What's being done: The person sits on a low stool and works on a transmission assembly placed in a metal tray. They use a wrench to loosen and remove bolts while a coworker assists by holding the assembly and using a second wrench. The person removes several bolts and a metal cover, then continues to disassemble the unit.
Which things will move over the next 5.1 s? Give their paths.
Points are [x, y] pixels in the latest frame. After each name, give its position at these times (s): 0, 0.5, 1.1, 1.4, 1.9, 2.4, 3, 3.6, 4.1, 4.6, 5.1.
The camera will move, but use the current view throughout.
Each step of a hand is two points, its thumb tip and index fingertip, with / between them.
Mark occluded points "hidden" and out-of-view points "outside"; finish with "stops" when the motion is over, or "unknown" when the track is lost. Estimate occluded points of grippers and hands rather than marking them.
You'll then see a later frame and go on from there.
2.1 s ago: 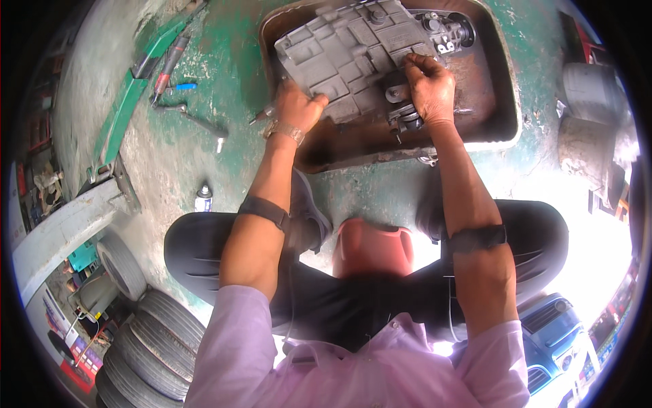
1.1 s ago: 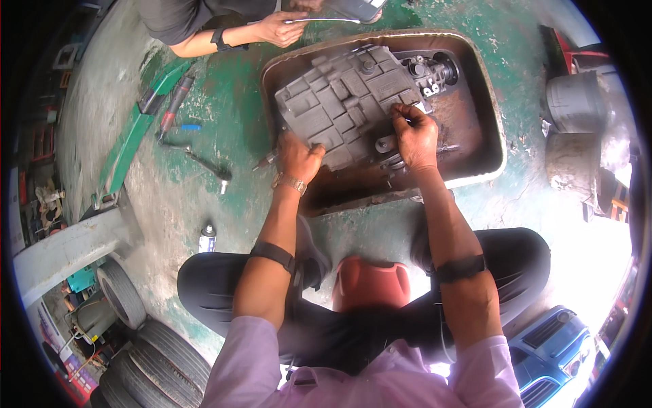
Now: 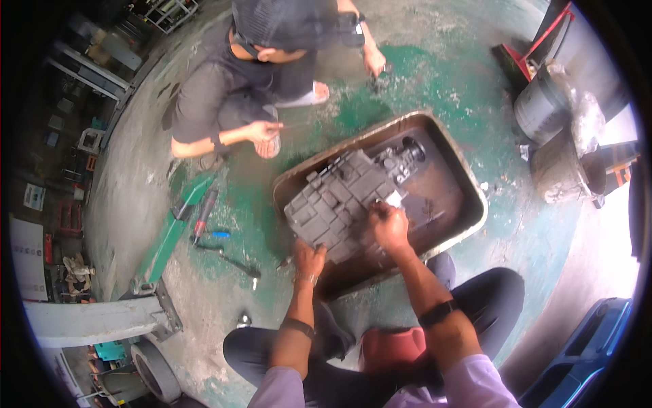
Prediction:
gray metal transmission assembly: [349, 200] [351, 201] [358, 194] [361, 192] [365, 195] [358, 194] [355, 189] [352, 195] stops
left hand: [324, 244]/[303, 239] [328, 235]/[307, 215] [345, 234]/[335, 207] [339, 229]/[330, 209] [336, 227]/[326, 207] [343, 228]/[324, 204] [357, 225]/[331, 203] [361, 224]/[332, 206] [362, 221]/[335, 204] unknown
right hand: [374, 214]/[374, 207] [372, 215]/[371, 209] [364, 219]/[367, 214] [363, 206]/[369, 213] [365, 209]/[371, 212] [368, 217]/[371, 210] [372, 216]/[373, 209] stops

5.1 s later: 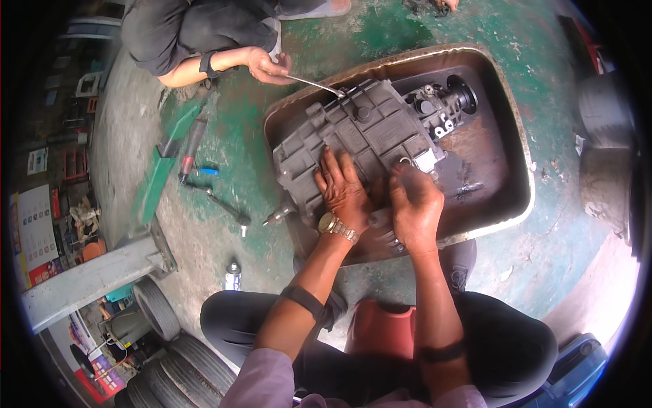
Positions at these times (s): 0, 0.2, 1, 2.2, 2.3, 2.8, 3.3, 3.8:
left hand: [379, 177]/[343, 150] [372, 170]/[353, 145] [376, 152]/[363, 120] [376, 151]/[364, 124] [376, 151]/[363, 124] [307, 160]/[291, 149] [296, 175]/[291, 180] [308, 172]/[295, 184]

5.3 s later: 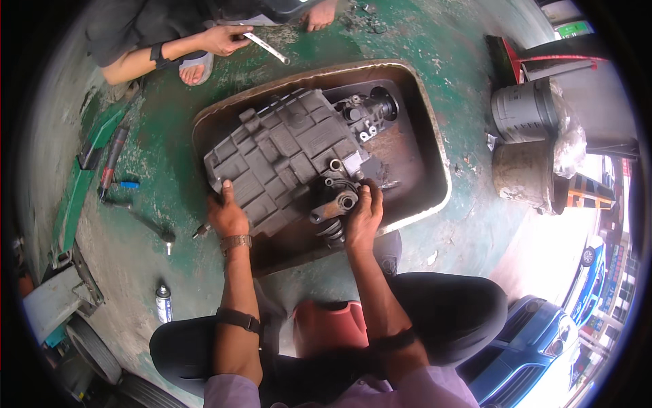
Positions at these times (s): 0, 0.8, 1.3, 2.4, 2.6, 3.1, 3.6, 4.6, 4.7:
left hand: [227, 179]/[214, 187] [215, 183]/[209, 195] [218, 184]/[212, 193] [225, 184]/[217, 192] stops

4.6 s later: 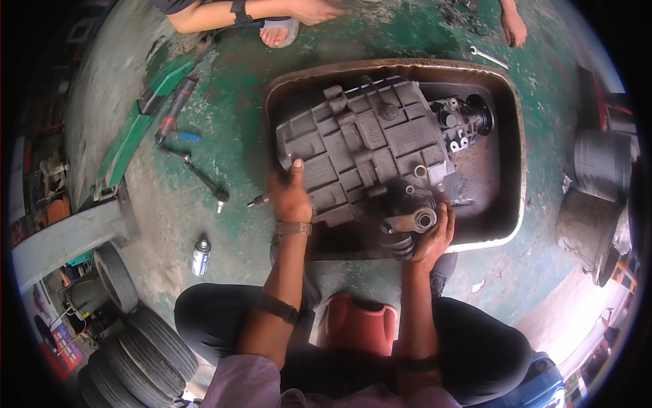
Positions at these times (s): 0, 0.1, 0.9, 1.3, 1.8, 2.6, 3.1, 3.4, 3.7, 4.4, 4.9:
left hand: [298, 159]/[281, 157] [299, 160]/[280, 157] [298, 160]/[280, 158] [297, 161]/[281, 159] [298, 161]/[279, 162] [299, 158]/[282, 159] [289, 167]/[275, 171] [304, 207]/[294, 208] [294, 197]/[290, 191] [265, 186]/[269, 185] [255, 175]/[263, 181]
right hand: [445, 206]/[440, 194] [444, 205]/[440, 194] [443, 206]/[435, 199] [443, 207]/[434, 194] [442, 206]/[433, 202] [442, 205]/[436, 194] [443, 194]/[440, 193] [401, 243]/[404, 241] [382, 248]/[384, 246] [389, 231]/[387, 226] [455, 161]/[454, 163]

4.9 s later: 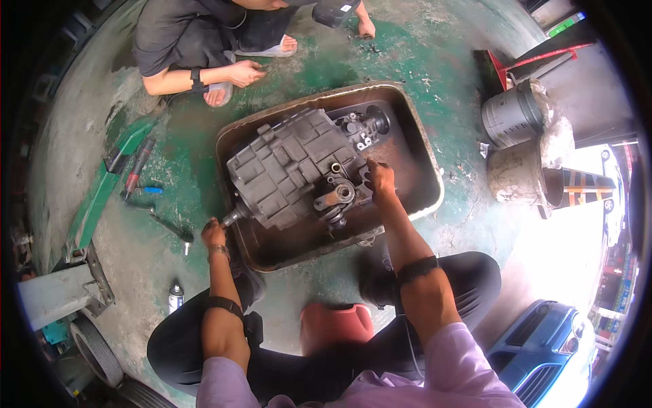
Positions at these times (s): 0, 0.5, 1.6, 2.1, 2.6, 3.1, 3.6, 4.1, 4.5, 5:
gray metal transmission assembly: [302, 166] [303, 172] [305, 178] [308, 185] [315, 203] [320, 209] [318, 210] [314, 209] [310, 203] [308, 183]
left hand: [213, 216]/[220, 222] [202, 233]/[211, 226] [198, 245]/[210, 235] [201, 246]/[212, 236] [201, 259]/[210, 252] [204, 261]/[207, 258] [198, 250]/[201, 246] [183, 238]/[185, 236] [186, 220]/[187, 215] [204, 191]/[202, 189]
right hand: [369, 160]/[370, 164] [386, 138]/[374, 147] [388, 135]/[370, 135] [386, 144]/[375, 140] [394, 171]/[381, 166] [400, 166]/[386, 163] [395, 159]/[381, 166] [391, 156]/[379, 172] [389, 150]/[386, 164] [389, 177]/[386, 174]

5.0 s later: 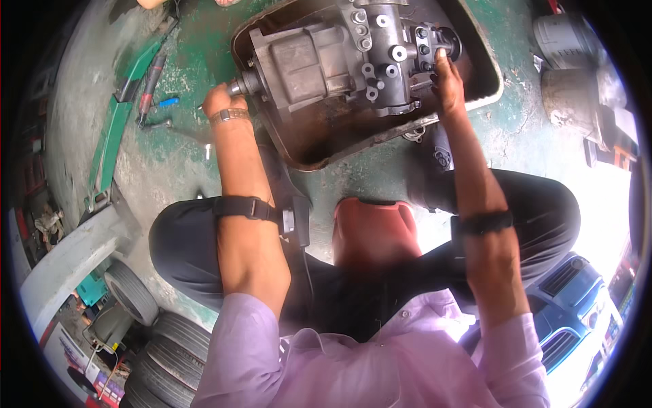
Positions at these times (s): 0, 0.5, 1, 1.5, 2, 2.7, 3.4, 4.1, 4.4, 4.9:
gray metal transmission assembly: [344, 59] [346, 57] [344, 59] [342, 41] [343, 32] [344, 28] [340, 27] [338, 22] [340, 21] [351, 18]
left hand: [221, 82]/[218, 82] [222, 78]/[221, 78] [216, 84]/[219, 83] [207, 60]/[210, 62] [212, 39]/[210, 44] [208, 50]/[209, 52] [205, 57]/[203, 58] [210, 50]/[205, 54] [218, 46]/[208, 52] [225, 37]/[209, 44]
right hand: [442, 51]/[436, 54] [419, 58]/[431, 59] [419, 71]/[432, 63] [426, 53]/[434, 44] [429, 30]/[424, 23] [423, 38]/[426, 32] [423, 41]/[432, 35] [422, 38]/[427, 33] [427, 34]/[429, 26] [430, 42]/[430, 37]

